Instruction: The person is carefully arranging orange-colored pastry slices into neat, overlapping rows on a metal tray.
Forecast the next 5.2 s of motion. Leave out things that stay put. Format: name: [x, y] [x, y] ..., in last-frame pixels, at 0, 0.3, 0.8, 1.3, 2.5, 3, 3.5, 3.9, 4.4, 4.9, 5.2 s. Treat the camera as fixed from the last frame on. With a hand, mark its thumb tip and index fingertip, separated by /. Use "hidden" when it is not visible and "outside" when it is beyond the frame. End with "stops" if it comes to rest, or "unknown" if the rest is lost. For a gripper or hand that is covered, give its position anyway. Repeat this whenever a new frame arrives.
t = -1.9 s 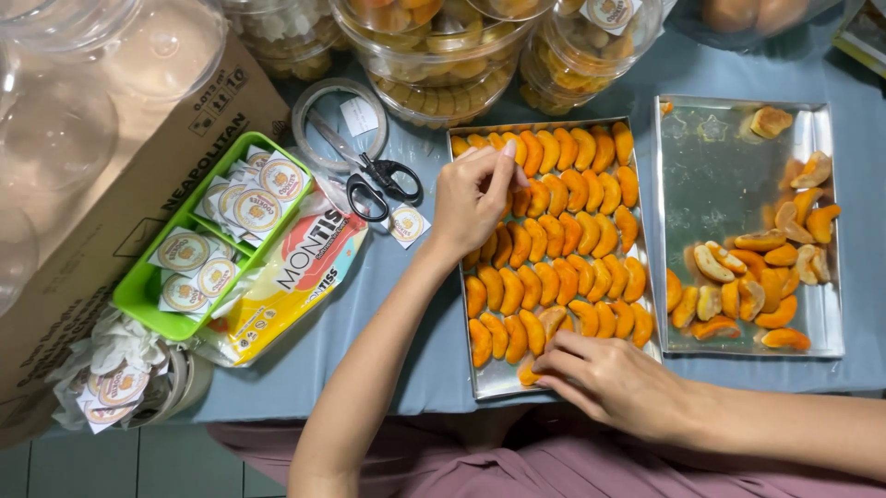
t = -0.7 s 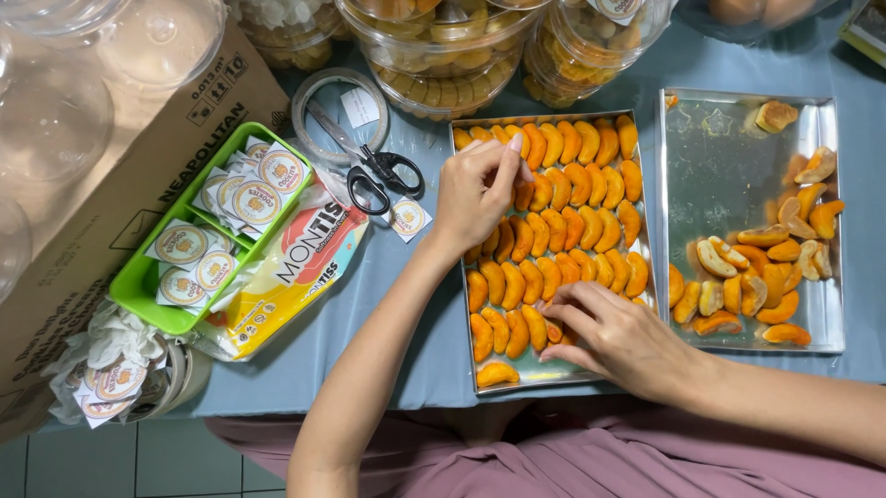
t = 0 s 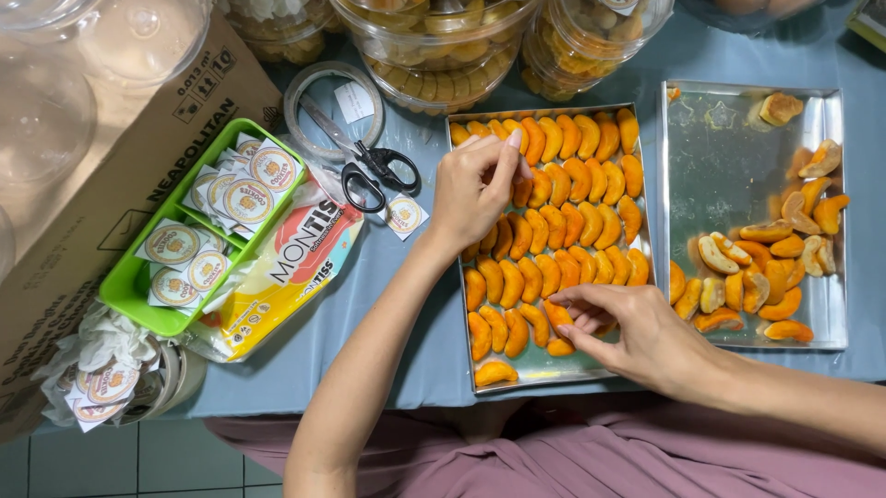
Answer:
orange crescent pastry slice: [561, 347] [561, 347] [572, 348] [570, 329] [574, 317] stops
orange crescent pastry slice: [716, 256] [716, 256] [716, 256] [716, 256] [706, 249] [714, 257] [635, 332] [549, 369] [539, 365] stops
right hand: [562, 333]/[556, 308] [565, 331]/[561, 313] [572, 316]/[572, 312] [587, 332]/[584, 336] [705, 262]/[709, 258] [705, 270]/[716, 256] [627, 353]/[627, 322] [537, 380]/[551, 369] [545, 371]/[541, 359] [538, 369]/[527, 353] [542, 373]/[536, 354]

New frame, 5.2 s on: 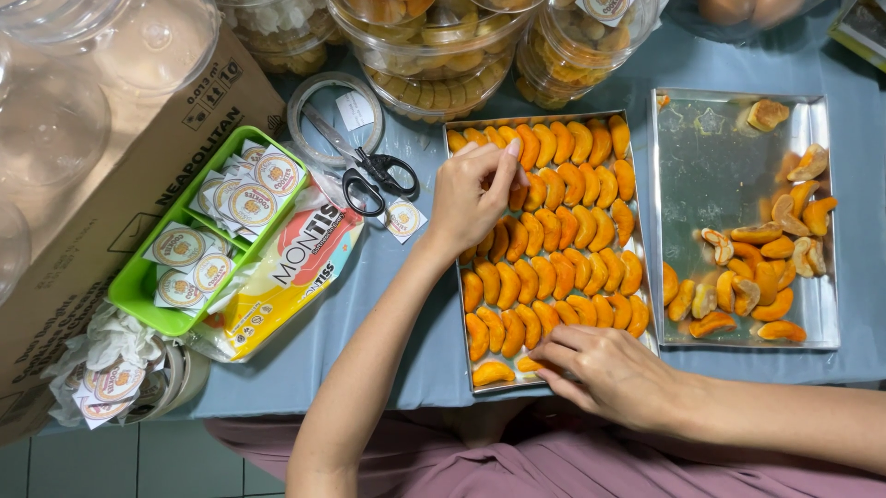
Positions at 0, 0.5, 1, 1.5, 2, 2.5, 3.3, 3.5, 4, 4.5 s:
orange crescent pastry slice: [670, 282] [670, 282] [670, 282] [666, 267] [583, 358] [559, 354] [566, 360] stops
left hand: [516, 148]/[521, 193] [518, 150]/[523, 194] [518, 148]/[523, 194] [517, 141]/[524, 185] [515, 147]/[522, 192] [514, 149]/[517, 194] [565, 339]/[572, 321] [562, 342]/[566, 333] [568, 344]/[563, 328] [568, 344]/[561, 330]
right hand: [538, 375]/[532, 357] [537, 374]/[531, 364] [685, 280]/[686, 278] [661, 281]/[666, 258] [575, 372]/[577, 352] [555, 374]/[558, 353] [565, 370]/[572, 357] [565, 371]/[570, 358] [560, 374]/[574, 357] [561, 375]/[565, 356]

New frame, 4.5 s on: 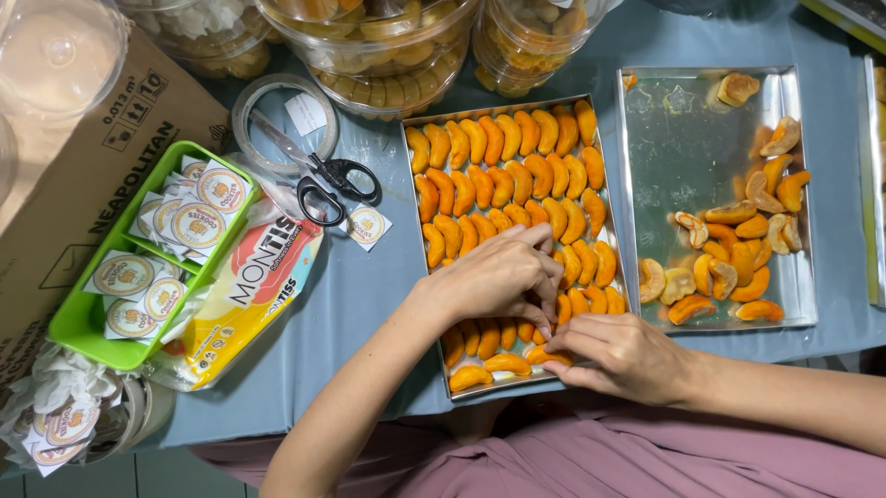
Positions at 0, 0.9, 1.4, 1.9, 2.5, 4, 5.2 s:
left hand: [553, 338]/[545, 324] [535, 345]/[549, 327] [555, 344]/[548, 333] [551, 342]/[543, 334] [543, 328]/[550, 325] [547, 330]/[537, 325] [570, 342]/[557, 319]
right hand: [547, 370]/[550, 350] [560, 367]/[568, 352] [563, 369]/[579, 363] [549, 366]/[568, 361] [564, 345]/[570, 327] [573, 315]/[573, 310] [673, 277]/[677, 250]

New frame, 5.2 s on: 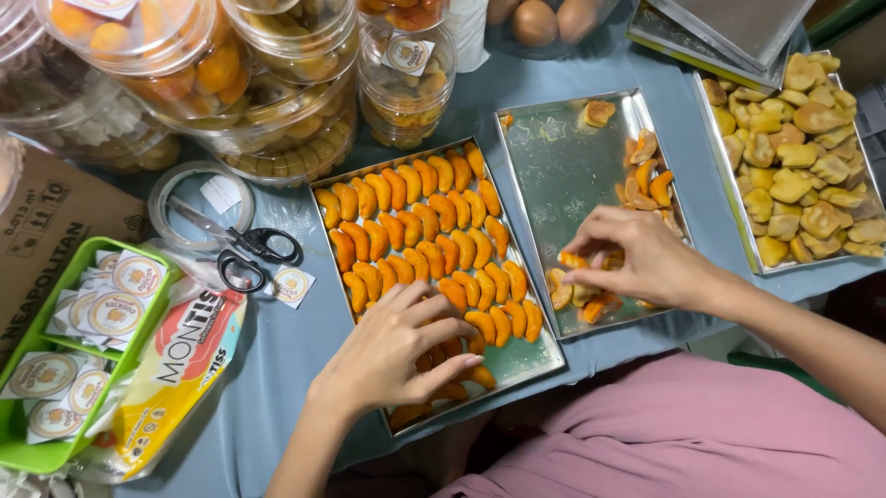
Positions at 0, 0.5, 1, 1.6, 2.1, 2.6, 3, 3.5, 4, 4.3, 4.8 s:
orange crescent pastry slice: [573, 260] [506, 358] [505, 365] [494, 362] stops
orange crescent pastry slice: [558, 288] [558, 288] [558, 288] [558, 288] [558, 288] [560, 294] [561, 296] [562, 295] [529, 345] [525, 350] [524, 353]
left hand: [477, 357]/[468, 338] [493, 405]/[484, 382] [488, 392]/[488, 379] [501, 398]/[494, 365] [509, 386]/[471, 335] [501, 396]/[469, 336] [541, 417]/[533, 363] [532, 408]/[517, 364] [522, 404]/[509, 368] [520, 400]/[509, 366] [520, 397]/[510, 367]
right hand: [572, 282]/[571, 257] [502, 381]/[499, 359] [517, 368]/[536, 351] [514, 359]/[527, 347] [563, 287]/[570, 266] [553, 301]/[553, 279] [560, 315]/[542, 286] [571, 301]/[560, 281] [528, 358]/[526, 338] [531, 349]/[527, 344] [547, 349]/[527, 341]

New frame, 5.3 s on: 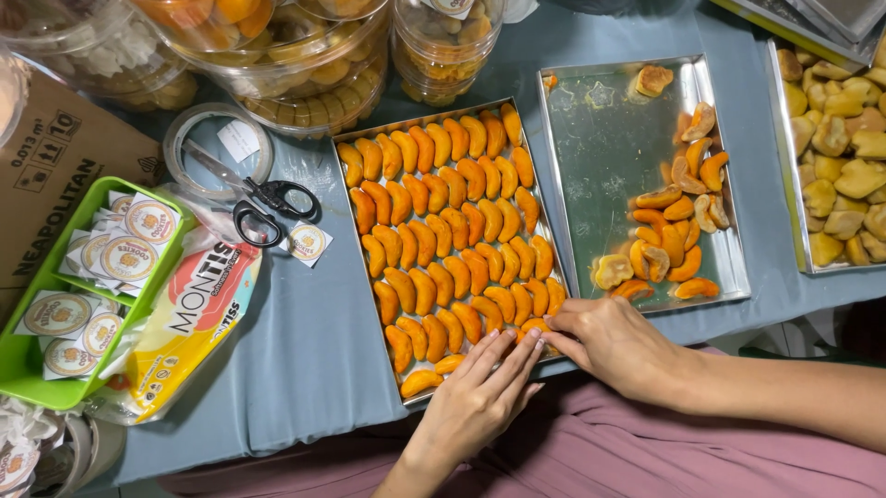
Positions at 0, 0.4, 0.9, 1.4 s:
left hand: [540, 380]/[543, 340] [550, 384]/[530, 330] [559, 387]/[522, 300] [380, 311]/[371, 306]
right hand: [543, 341]/[551, 332] [546, 339]/[572, 334] [547, 335]/[556, 327] [717, 209]/[730, 211]

